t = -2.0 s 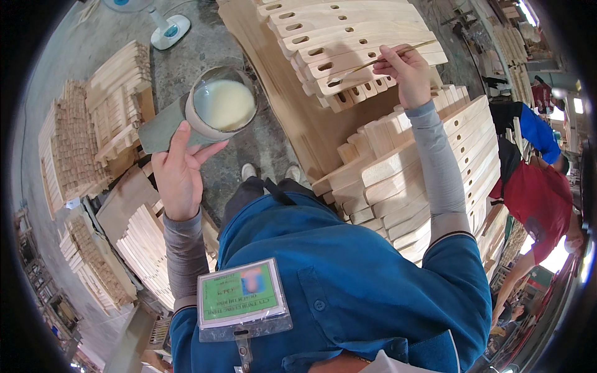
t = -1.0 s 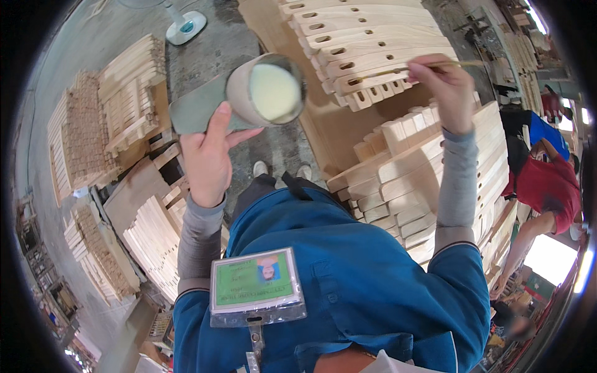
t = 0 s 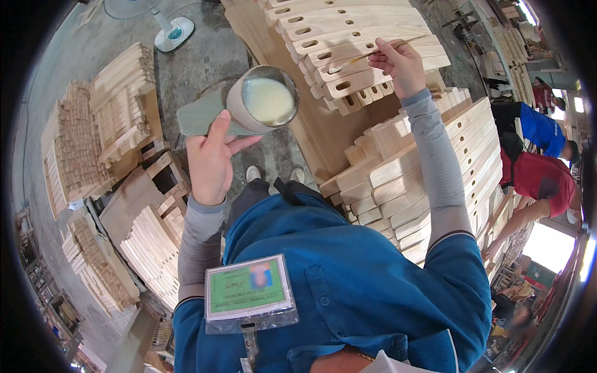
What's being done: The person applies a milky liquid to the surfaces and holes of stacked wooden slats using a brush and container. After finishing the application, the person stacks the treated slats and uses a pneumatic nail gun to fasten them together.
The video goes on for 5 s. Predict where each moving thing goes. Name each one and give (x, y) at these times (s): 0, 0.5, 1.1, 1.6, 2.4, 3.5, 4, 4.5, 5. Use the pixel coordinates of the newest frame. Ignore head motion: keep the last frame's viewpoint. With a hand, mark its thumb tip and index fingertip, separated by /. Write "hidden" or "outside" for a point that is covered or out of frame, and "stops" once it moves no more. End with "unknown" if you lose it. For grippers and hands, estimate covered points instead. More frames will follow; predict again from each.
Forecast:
glue cup with flat green handle: (252, 103) (233, 102) (242, 94) (254, 91) (237, 94) (244, 38) (276, 35) (204, 48) (200, 43)
thin wooden glue brush: (378, 52) (363, 43) (381, 51) (381, 96) (368, 34) (379, 32) (367, 48) (353, 29) (334, 24)
left hand: (223, 114)/(236, 107) (205, 116)/(219, 115) (215, 106)/(223, 90) (222, 102)/(229, 81) (212, 103)/(222, 95) (215, 40)/(226, 30) (250, 35)/(260, 26) (178, 55)/(190, 54) (174, 54)/(184, 57)
right hand: (380, 41)/(381, 47) (345, 48)/(353, 47) (376, 51)/(375, 47) (380, 86)/(380, 88) (360, 24)/(364, 30) (393, 31)/(388, 25) (384, 42)/(380, 43) (354, 19)/(354, 24) (317, 30)/(326, 29)

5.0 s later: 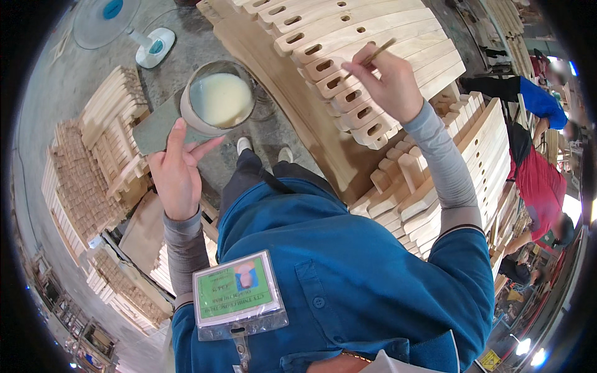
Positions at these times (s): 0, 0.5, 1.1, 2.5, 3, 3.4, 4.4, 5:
glue cup with flat green handle: (207, 104) (239, 95) (258, 85) (234, 78) (245, 69) (242, 69) (216, 75) (220, 66)
thin wooden glue brush: (366, 62) (374, 56) (388, 89) (354, 43) (377, 55) (352, 63) (343, 18) (363, 28)
left hand: (179, 125)/(194, 128) (210, 112)/(216, 94) (225, 93)/(227, 67) (207, 93)/(216, 83) (215, 80)/(217, 56) (214, 81)/(221, 62) (192, 89)/(201, 77) (188, 80)/(194, 59)
right hand: (347, 69)/(355, 66) (356, 66)/(359, 63) (383, 82)/(389, 87) (334, 52)/(341, 52) (381, 56)/(375, 46) (374, 52)/(371, 58) (323, 25)/(334, 27) (371, 24)/(363, 19)

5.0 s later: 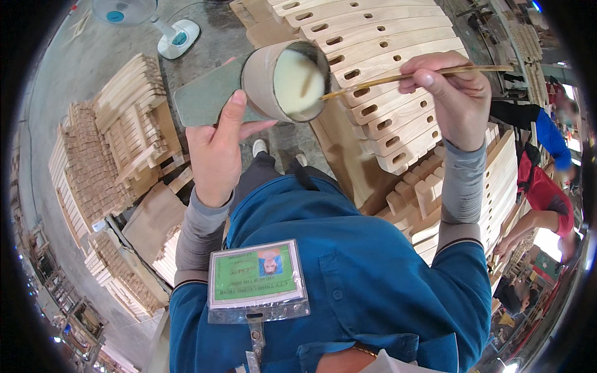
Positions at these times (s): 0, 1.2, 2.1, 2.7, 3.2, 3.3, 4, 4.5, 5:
glue cup with flat green handle: (268, 85) (244, 90) (255, 72) (267, 68) (239, 77) (234, 77) (230, 71) (248, 65) (253, 76)
thin wooden glue brush: (413, 76) (367, 33) (418, 46) (378, 74) (375, 27) (380, 23) (360, 12) (371, 48) (362, 39)
left hand: (235, 95)/(241, 73) (215, 104)/(233, 103) (223, 83)/(234, 66) (237, 79)/(245, 60) (210, 89)/(223, 81) (205, 90)/(220, 84) (200, 86)/(216, 77) (217, 75)/(223, 54) (225, 87)/(236, 73)
right hand: (421, 74)/(415, 67) (350, 37)/(351, 39) (435, 45)/(429, 36) (400, 72)/(399, 71) (377, 15)/(380, 22) (382, 11)/(383, 18) (342, 18)/(347, 17) (368, 49)/(364, 39) (377, 31)/(375, 34)

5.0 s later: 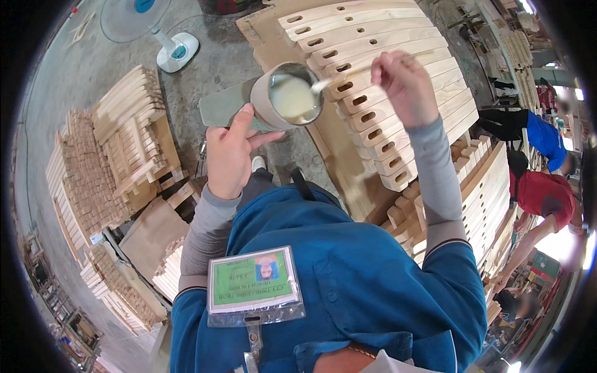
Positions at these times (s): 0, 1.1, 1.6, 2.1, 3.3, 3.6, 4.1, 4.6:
glue cup with flat green handle: (275, 98) (241, 85) (262, 75) (276, 83) (311, 58) (351, 116) (328, 39) (388, 60)
thin wooden glue brush: (375, 66) (349, 22) (419, 50) (430, 89) (427, 130) (418, 155) (403, 191) hidden
left hand: (249, 107)/(258, 93) (212, 97)/(231, 97) (229, 86)/(238, 68) (241, 91)/(249, 70) (286, 39)/(309, 43) (341, 80)/(366, 97) (300, 29)/(319, 34) (368, 50)/(388, 56)
right hand: (389, 60)/(386, 63) (332, 29)/(342, 31) (426, 47)/(420, 41) (431, 90)/(435, 85) (418, 147)/(427, 128) (358, 144)/(390, 129) (398, 207)/(405, 202) (446, 219)/(460, 215)

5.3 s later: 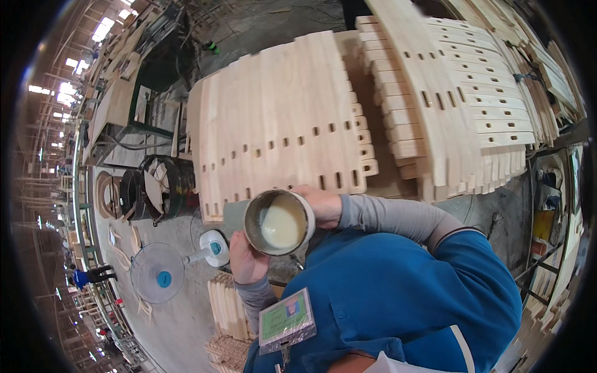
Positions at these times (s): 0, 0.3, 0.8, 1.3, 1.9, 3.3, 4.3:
glue cup with flat green handle: (273, 222) (221, 240) (180, 181) (207, 134) (200, 140) stops
thin wooden glue brush: hidden hidden (217, 183) (196, 185) (198, 172) hidden hidden
left hand: (242, 227)/(256, 215) (203, 233)/(213, 222) (172, 174)/(174, 174) (202, 122)/(205, 124) (199, 183)/(203, 185) (229, 218)/(224, 207) (245, 210)/(255, 201)
right hand: (276, 207)/(267, 213) (225, 224)/(221, 229) (222, 208)/(223, 206) (200, 206)/(203, 207) (199, 220)/(201, 214) (333, 222)/(335, 215) (386, 180)/(377, 168)

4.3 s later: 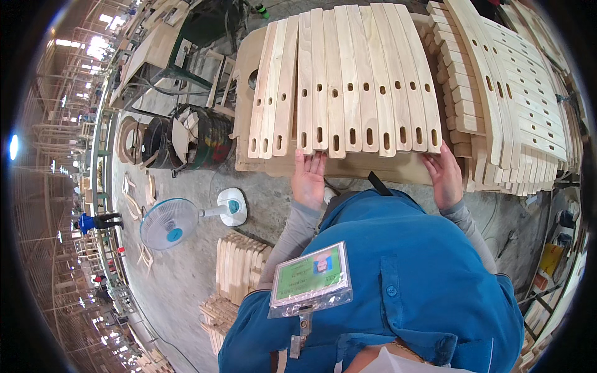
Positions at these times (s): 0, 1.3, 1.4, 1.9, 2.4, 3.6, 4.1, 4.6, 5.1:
bunch of three slotted wooden slats: (271, 84) (271, 84) (274, 83) (278, 85) (279, 95) (284, 107) (284, 107) hidden hidden
left hand: (296, 152)/(306, 146) (311, 57)/(308, 55) (297, 65)/(277, 51) (297, 74)/(266, 57) (294, 95)/(265, 74) (339, 239)/(363, 209) (381, 284)/(408, 264) (407, 329)/(431, 320) (451, 330)/(467, 328)
right hand: (446, 148)/(436, 138) (448, 107)/(436, 103) (453, 109)/(438, 105) (472, 120)/(458, 113) (480, 152)/(465, 138) (381, 276)/(383, 263) (387, 306)/(391, 299) (393, 336)/(396, 331) (414, 337)/(416, 333)

